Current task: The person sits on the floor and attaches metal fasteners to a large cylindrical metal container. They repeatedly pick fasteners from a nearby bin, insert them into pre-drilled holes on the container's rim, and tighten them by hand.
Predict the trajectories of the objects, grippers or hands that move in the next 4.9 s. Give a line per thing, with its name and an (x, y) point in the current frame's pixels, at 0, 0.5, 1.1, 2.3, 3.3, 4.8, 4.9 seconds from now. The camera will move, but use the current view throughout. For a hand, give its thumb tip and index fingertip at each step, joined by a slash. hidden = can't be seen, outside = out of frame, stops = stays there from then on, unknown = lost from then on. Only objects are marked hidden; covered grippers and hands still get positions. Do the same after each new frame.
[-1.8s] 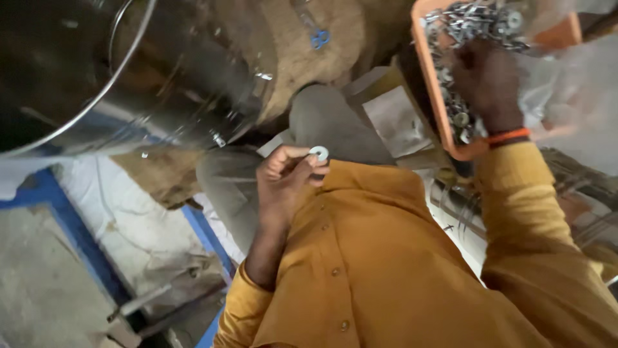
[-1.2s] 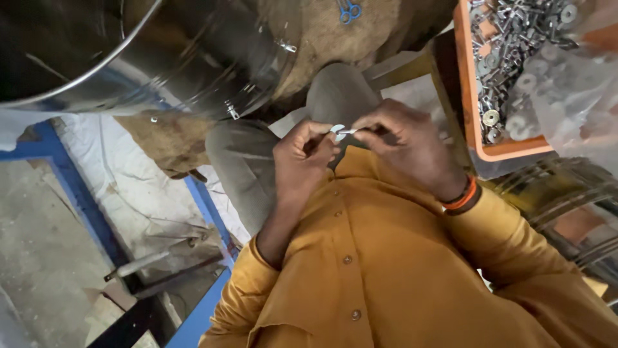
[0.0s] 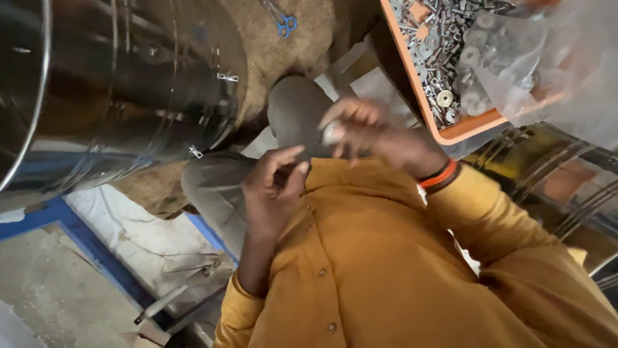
large steel drum shell: (111, 92) (111, 92) (111, 92) (111, 92) outside outside outside
round metal washer: (333, 133) (442, 30) hidden (290, 152) hidden hidden hidden
small steel bolt: (329, 137) hidden hidden (287, 148) hidden hidden hidden
chrome lug fastener: hidden hidden hidden hidden (185, 53) outside outside
left hand: (303, 164)/(297, 149) (297, 171)/(297, 162) (297, 163)/(297, 156) (282, 181)/(285, 181) outside outside outside
right hand: (336, 131)/(326, 129) (424, 33)/(428, 29) (416, 29)/(425, 18) (295, 173)/(281, 158) (196, 64)/(186, 46) outside outside

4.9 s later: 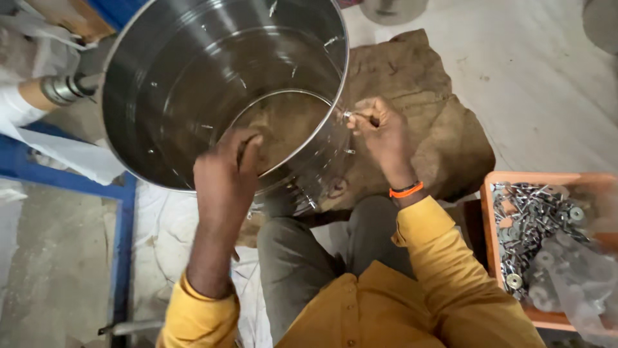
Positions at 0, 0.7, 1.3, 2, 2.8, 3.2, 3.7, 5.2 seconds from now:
large steel drum shell: (237, 104) (240, 111) (245, 111) (243, 112) (248, 118) (247, 118) (248, 119) (250, 112)
left hand: (259, 142)/(255, 135) (332, 119)/(329, 113) (336, 113)/(335, 112) (336, 112)/(335, 111) (339, 116)/(339, 110) (343, 118)/(343, 116) (338, 101)/(340, 100) (343, 112)/(340, 111)
right hand: (354, 117)/(355, 110) (351, 124)/(347, 119) (354, 127)/(350, 119) (349, 133)/(353, 120) (354, 123)/(353, 125) (355, 123)/(354, 126) (355, 125)/(354, 129) (357, 123)/(358, 129)

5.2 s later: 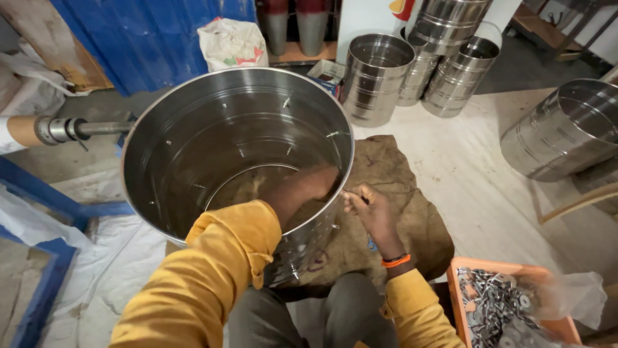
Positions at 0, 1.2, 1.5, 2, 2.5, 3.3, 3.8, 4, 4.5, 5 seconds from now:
left hand: (338, 183)/(334, 182) (335, 181)/(335, 179) (334, 179)/(337, 177) (337, 180)/(337, 177) (335, 180)/(335, 178) (334, 179)/(335, 176) (335, 196)/(336, 186) (335, 191)/(329, 186) (322, 189)/(321, 182) (321, 196)/(325, 188)
right hand: (349, 194)/(349, 199) (350, 194)/(351, 196) (349, 198)/(351, 193) (350, 194)/(349, 193) (347, 194)/(349, 201) (347, 190)/(348, 206) (350, 202)/(352, 205) (349, 191)/(347, 209) (349, 195)/(349, 206) (347, 208)/(350, 202)

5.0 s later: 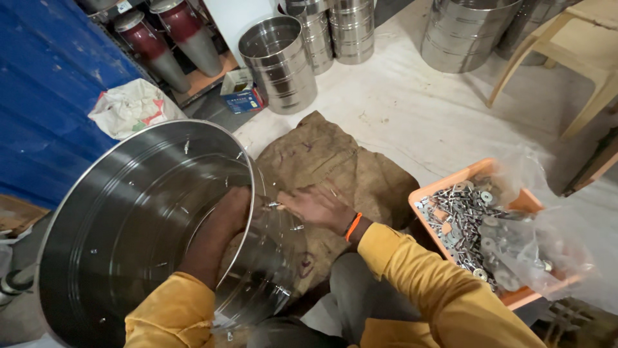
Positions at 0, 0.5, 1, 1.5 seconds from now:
right hand: (286, 210)/(288, 202) (279, 209)/(285, 204) (286, 211)/(280, 202) (279, 215)/(275, 208)

